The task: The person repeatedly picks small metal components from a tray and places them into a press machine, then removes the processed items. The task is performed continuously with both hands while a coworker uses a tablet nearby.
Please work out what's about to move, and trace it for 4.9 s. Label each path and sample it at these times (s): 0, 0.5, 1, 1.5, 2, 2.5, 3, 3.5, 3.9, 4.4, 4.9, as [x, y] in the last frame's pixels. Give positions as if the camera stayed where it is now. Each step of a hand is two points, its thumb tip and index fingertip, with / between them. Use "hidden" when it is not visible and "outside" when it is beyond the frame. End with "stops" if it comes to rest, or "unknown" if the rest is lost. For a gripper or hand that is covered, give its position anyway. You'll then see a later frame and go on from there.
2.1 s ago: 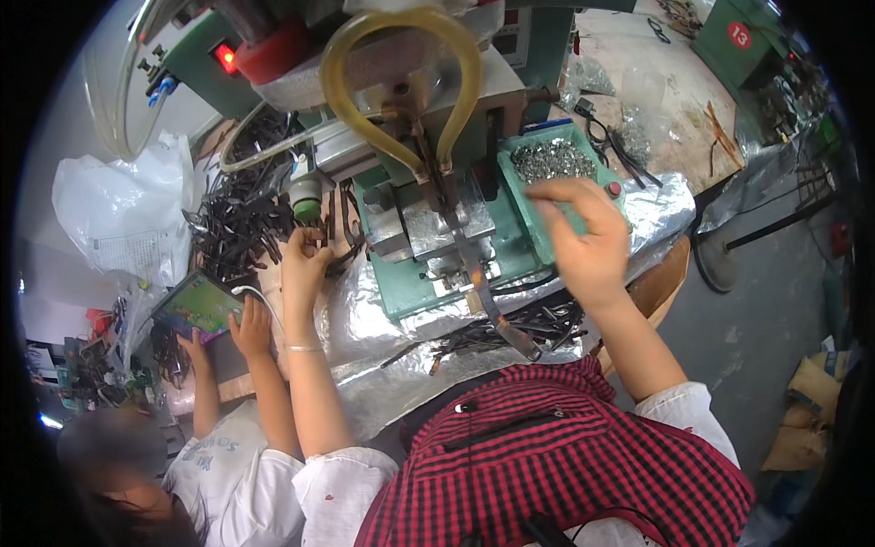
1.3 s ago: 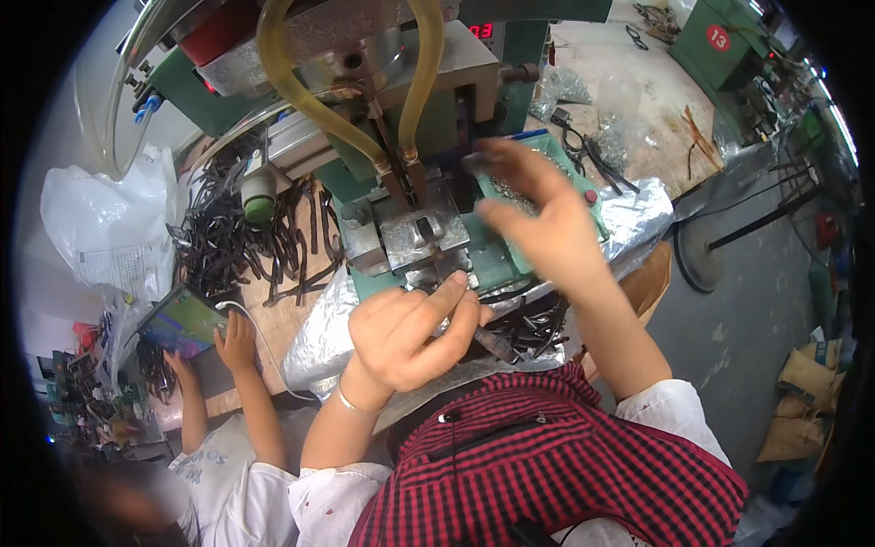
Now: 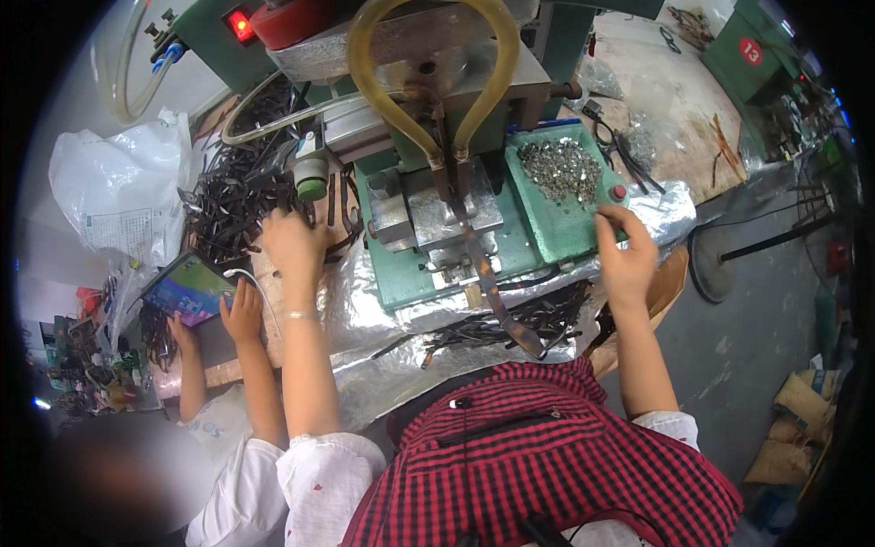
dark eyeglass temple arm: hidden [327, 204] [422, 263] [477, 253] [484, 282] [484, 282] [484, 282] hidden hidden hidden hidden
dark eyeglass temple arm: hidden hidden hidden hidden hidden hidden [292, 225] [385, 253] [474, 253] [484, 280] [484, 280]
left hand: [309, 226]/[300, 227] [318, 222]/[310, 221] [435, 311]/[423, 298] [506, 290]/[496, 287] [389, 306]/[388, 297] [295, 276]/[291, 273] [291, 242]/[289, 230] [400, 295]/[399, 286] [502, 293]/[497, 287] [455, 331]/[461, 315] [305, 236]/[300, 222]
right hand: [601, 221]/[603, 209] [476, 187]/[478, 167] [477, 246]/[489, 165] [596, 196]/[593, 178] [577, 218]/[581, 215] [583, 214]/[581, 205] [480, 187]/[483, 163] [452, 230]/[482, 147] [603, 180]/[617, 146] [572, 213]/[578, 209] [573, 196]/[571, 185]

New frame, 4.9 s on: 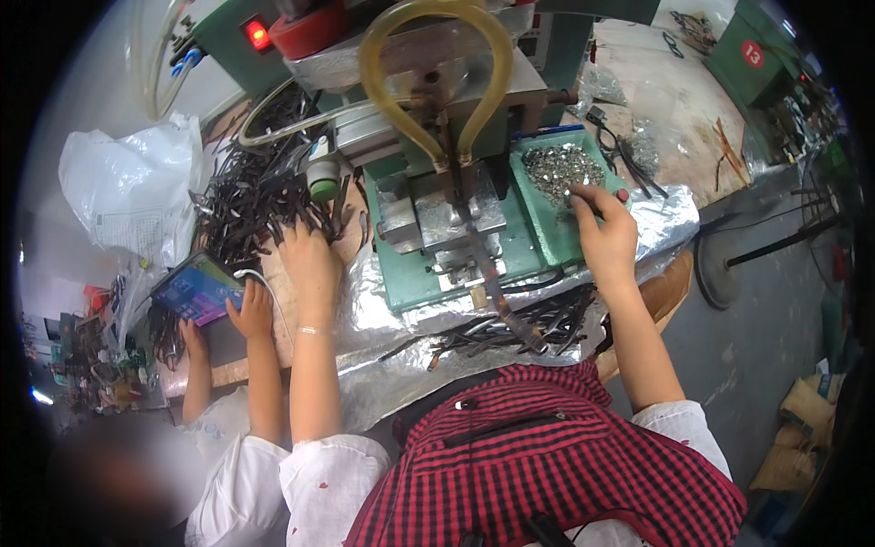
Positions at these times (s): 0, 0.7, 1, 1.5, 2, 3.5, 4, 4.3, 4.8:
dark eyeglass temple arm: hidden [338, 247] [393, 245] [481, 249] [500, 284] hidden hidden hidden hidden
dark eyeglass temple arm: hidden hidden hidden hidden hidden [419, 254] [477, 254] [481, 263] [495, 279]
left hand: [317, 239]/[312, 225] [321, 236]/[327, 237] [408, 282]/[394, 277] [506, 278]/[501, 277] [379, 312]/[365, 298] [441, 309]/[430, 300] [510, 294]/[509, 290] [485, 319]/[496, 299] [354, 206]/[355, 195]
right hand: [579, 202]/[577, 191] [484, 202]/[497, 167] [468, 207]/[490, 145] [613, 195]/[618, 167] [597, 221]/[599, 215] [462, 234]/[488, 159] [594, 211]/[598, 193] [569, 226]/[575, 221] [569, 204]/[568, 194]

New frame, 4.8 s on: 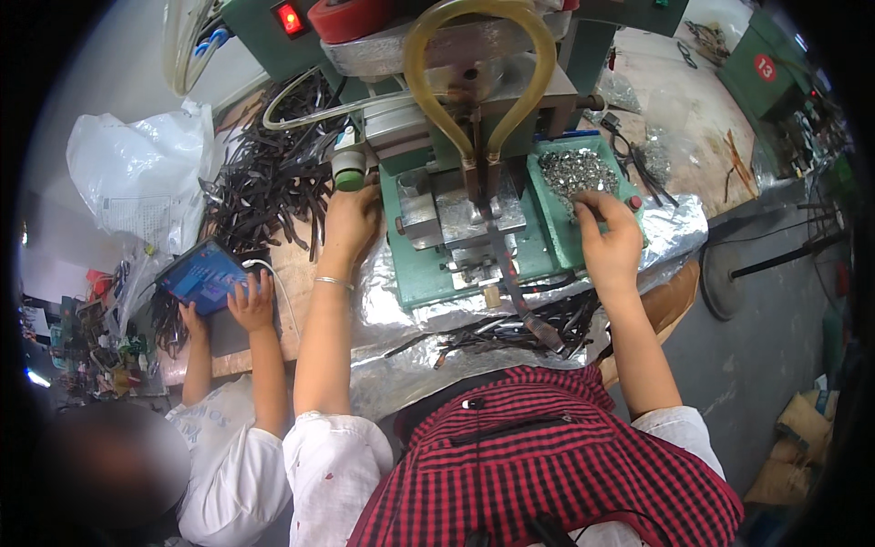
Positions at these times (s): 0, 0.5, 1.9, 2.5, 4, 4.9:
dark eyeglass temple arm: hidden [314, 222] [488, 246] [505, 280] hidden hidden
dark eyeglass temple arm: hidden hidden hidden hidden [489, 247] [497, 273]
left hand: [367, 201]/[369, 190] [317, 207]/[323, 214] [516, 278]/[517, 269] [309, 248]/[307, 246] [526, 292]/[525, 281] [314, 196]/[299, 199]
right hand: [582, 209]/[582, 199] [562, 200]/[557, 187] [591, 226]/[596, 217] [575, 207]/[574, 195] [615, 181]/[634, 147] [596, 215]/[602, 211]

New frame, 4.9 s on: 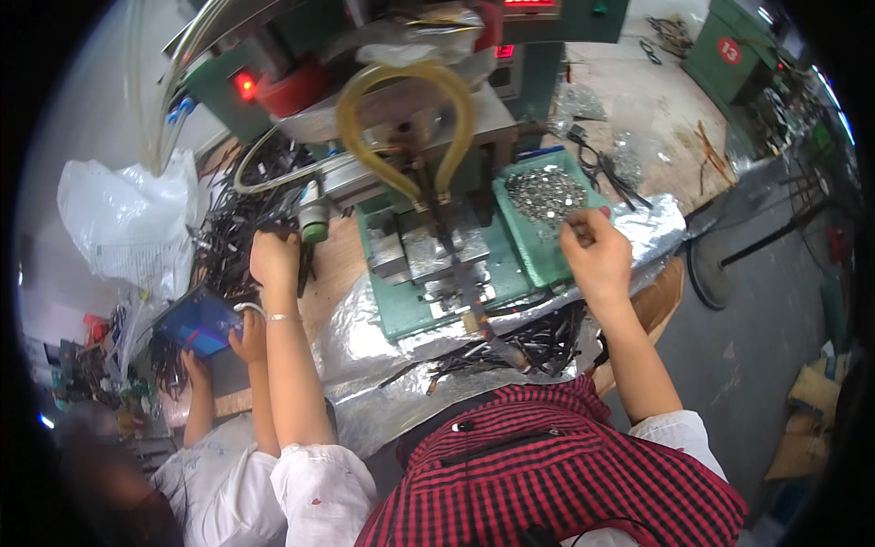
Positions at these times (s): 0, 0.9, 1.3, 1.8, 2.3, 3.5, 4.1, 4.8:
dark eyeglass temple arm: hidden [322, 264] [457, 283] [459, 282] [486, 309] hidden hidden hidden
dark eyeglass temple arm: hidden hidden hidden hidden hidden [344, 281] [460, 279] [480, 306]
left hand: [295, 238]/[282, 243] [306, 265]/[308, 265] [480, 323]/[472, 319] [484, 317]/[483, 311] [317, 273]/[309, 272] [336, 300]/[323, 295] [493, 310]/[486, 306] [301, 279]/[288, 284]
right hand: [565, 230]/[570, 225] [459, 227]/[470, 194] [479, 253]/[481, 179] [575, 240]/[578, 229] [557, 215]/[557, 204] [443, 240]/[460, 180] [570, 231]/[573, 214] [544, 212]/[540, 201]

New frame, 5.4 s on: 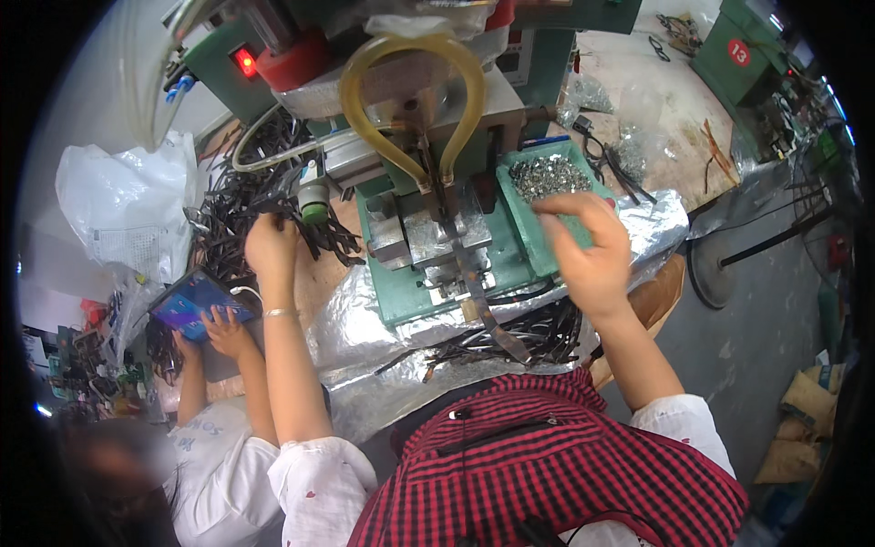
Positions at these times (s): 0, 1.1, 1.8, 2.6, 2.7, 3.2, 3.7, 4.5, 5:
dark eyeglass temple arm: [279, 222] [461, 265] [473, 291] [473, 291] [473, 291] hidden hidden hidden hidden
dark eyeglass temple arm: hidden hidden hidden [288, 230] [299, 236] [383, 264] [462, 267] [478, 298] [478, 298]
left hand: [287, 225]/[276, 221] [489, 297]/[483, 295] [421, 328]/[414, 309] [302, 223]/[299, 225] [308, 223]/[307, 229] [399, 305]/[382, 295] [494, 303]/[485, 303] [298, 246]/[296, 236] [295, 237]/[291, 235]
right hand: [548, 219]/[544, 206] [575, 215]/[567, 195] [559, 230]/[565, 223] [538, 219]/[533, 203] [487, 206]/[485, 183] [445, 234]/[461, 167] [576, 208]/[577, 194] [560, 208]/[555, 198] [530, 217]/[525, 202]

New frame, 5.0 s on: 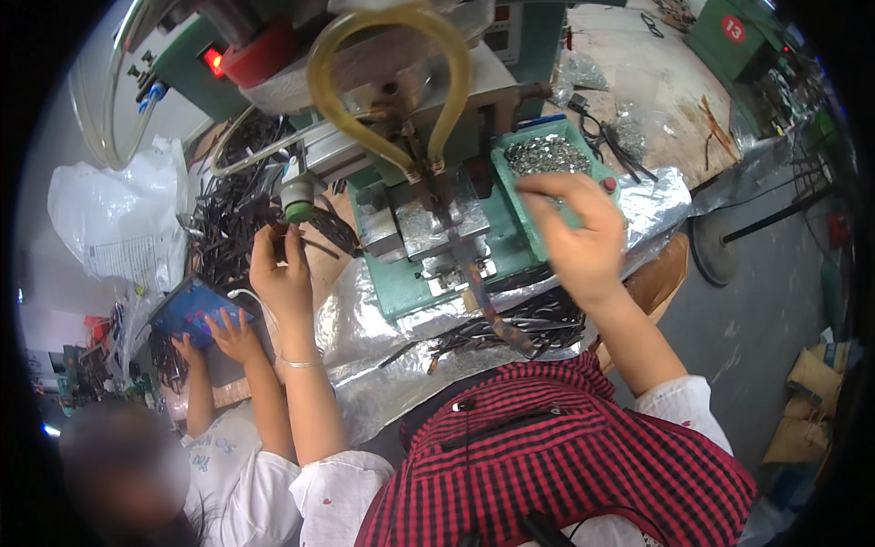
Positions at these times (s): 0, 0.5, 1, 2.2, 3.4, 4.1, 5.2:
dark eyeglass temple arm: [304, 242] [341, 266] [463, 251] [488, 287] hidden hidden hidden
dark eyeglass temple arm: hidden hidden hidden [290, 258] [465, 256] hidden [482, 296]
left hand: [291, 231]/[286, 229] [335, 281]/[319, 274] [495, 284]/[485, 281] [288, 239]/[284, 249] [498, 288]/[488, 292] [327, 219]/[318, 214] [352, 346]/[335, 321]
right hand: [533, 200]/[528, 185] [443, 205]/[458, 153] [591, 163]/[597, 126] [616, 218]/[614, 207] [585, 170]/[595, 134] [581, 188]/[587, 179] [576, 189]/[576, 178]

